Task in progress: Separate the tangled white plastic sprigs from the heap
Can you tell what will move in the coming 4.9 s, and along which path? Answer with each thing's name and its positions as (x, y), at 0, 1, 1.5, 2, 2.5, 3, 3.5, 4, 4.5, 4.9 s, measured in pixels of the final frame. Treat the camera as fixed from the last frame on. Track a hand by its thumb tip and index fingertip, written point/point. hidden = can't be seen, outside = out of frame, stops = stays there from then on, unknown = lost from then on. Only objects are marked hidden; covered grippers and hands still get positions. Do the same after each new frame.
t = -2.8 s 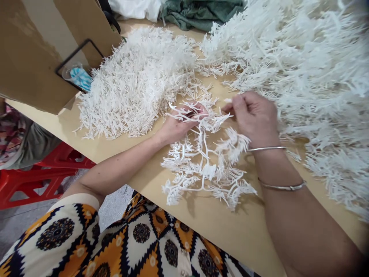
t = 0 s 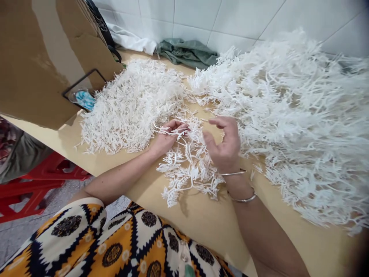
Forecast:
branched white plastic sprig: (190, 163) (197, 151) (198, 153) (195, 174) (193, 174) (189, 172) (188, 171) (186, 174) (186, 174) (188, 172)
left hand: (188, 124)/(186, 128) (187, 129)/(186, 129) (179, 119)/(182, 123) (183, 121)/(186, 123) (195, 124)/(197, 125) (202, 136)/(199, 129) (201, 134)/(195, 124) (205, 137)/(202, 138) (198, 129)/(194, 133) (203, 137)/(193, 133)
right hand: (202, 132)/(206, 123) (218, 120)/(221, 123) (222, 119)/(229, 123) (228, 169)/(229, 171) (208, 143)/(213, 137) (207, 142)/(213, 141) (207, 143)/(205, 143) (197, 152)/(188, 150) (204, 146)/(199, 147) (206, 144)/(207, 143)

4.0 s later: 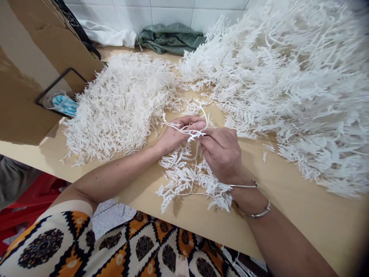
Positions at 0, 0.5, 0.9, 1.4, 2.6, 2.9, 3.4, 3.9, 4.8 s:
branched white plastic sprig: (194, 169) (194, 168) (196, 166) (198, 168) (195, 170) (197, 167) (198, 167) (197, 164) (200, 173)
left hand: (209, 121)/(204, 125) (198, 115)/(195, 121) (205, 123)/(193, 122) (208, 127)/(195, 126) (204, 128)/(193, 127) (205, 125)/(193, 124) (203, 128)/(193, 125) (203, 124)/(189, 122) (211, 136)/(198, 133)
right hand: (201, 141)/(191, 141) (208, 134)/(203, 136) (210, 131)/(211, 130) (216, 126)/(212, 121) (208, 129)/(216, 129) (207, 127)/(206, 120) (202, 132)/(204, 129) (211, 127)/(206, 117) (217, 121)/(220, 121)

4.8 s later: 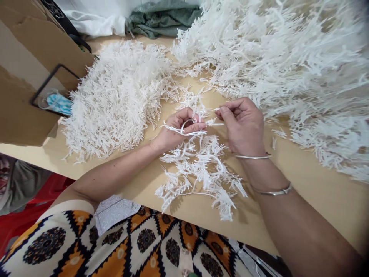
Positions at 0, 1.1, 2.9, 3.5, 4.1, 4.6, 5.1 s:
branched white plastic sprig: (199, 165) (200, 169) (195, 122) (177, 110) (177, 153) (174, 158) (202, 148)
left hand: (209, 125)/(196, 122) (214, 124)/(203, 122) (127, 37)/(167, 64) (65, 45)/(119, 47) (143, 157)/(150, 147) (160, 163)/(165, 144) (180, 151)/(195, 142)
right hand: (218, 108)/(221, 108) (211, 111)/(209, 104) (234, 106)/(239, 101) (333, 98)/(357, 74) (315, 125)/(303, 112) (182, 165)/(181, 154) unknown

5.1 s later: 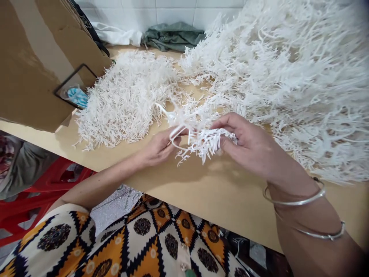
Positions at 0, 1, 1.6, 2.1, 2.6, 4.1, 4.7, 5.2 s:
branched white plastic sprig: (199, 141) (207, 137) (200, 135) (196, 139) stops
left hand: (181, 142)/(194, 136) (195, 128)/(196, 126) (199, 124)/(190, 126) (198, 127)/(189, 125) (197, 126)/(192, 125) (197, 125)/(191, 130) (196, 124)/(190, 130) (195, 122)/(190, 126)

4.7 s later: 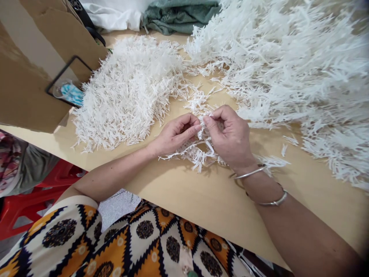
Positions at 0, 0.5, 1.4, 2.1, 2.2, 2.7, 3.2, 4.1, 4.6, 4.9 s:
right hand: (205, 119)/(209, 124) (215, 111)/(220, 96) (205, 124)/(202, 123) (218, 111)/(220, 102) (212, 116)/(211, 113) (205, 125)/(206, 126) (206, 121)/(204, 125) (207, 125)/(197, 121) (205, 127)/(203, 125) (210, 124)/(205, 125)

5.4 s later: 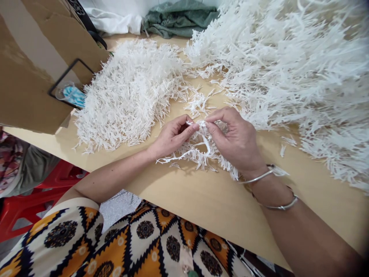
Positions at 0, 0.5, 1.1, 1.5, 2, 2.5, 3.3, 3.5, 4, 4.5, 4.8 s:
left hand: (203, 126)/(191, 133) (203, 129)/(192, 134) (202, 123)/(195, 129) (205, 126)/(195, 131) (204, 132)/(198, 135) (198, 128)/(187, 115) (200, 122)/(194, 123) (196, 119)/(190, 121) (200, 127)/(197, 123) (198, 129)/(196, 126) (199, 122)/(191, 124)
right hand: (208, 123)/(205, 126) (212, 118)/(211, 124) (210, 120)/(202, 118) (204, 126)/(203, 126) (221, 107)/(223, 112) (223, 112)/(225, 94) (206, 118)/(204, 119) (210, 114)/(207, 114) (206, 121)/(211, 124) (211, 115)/(219, 117) (215, 109)/(218, 105)

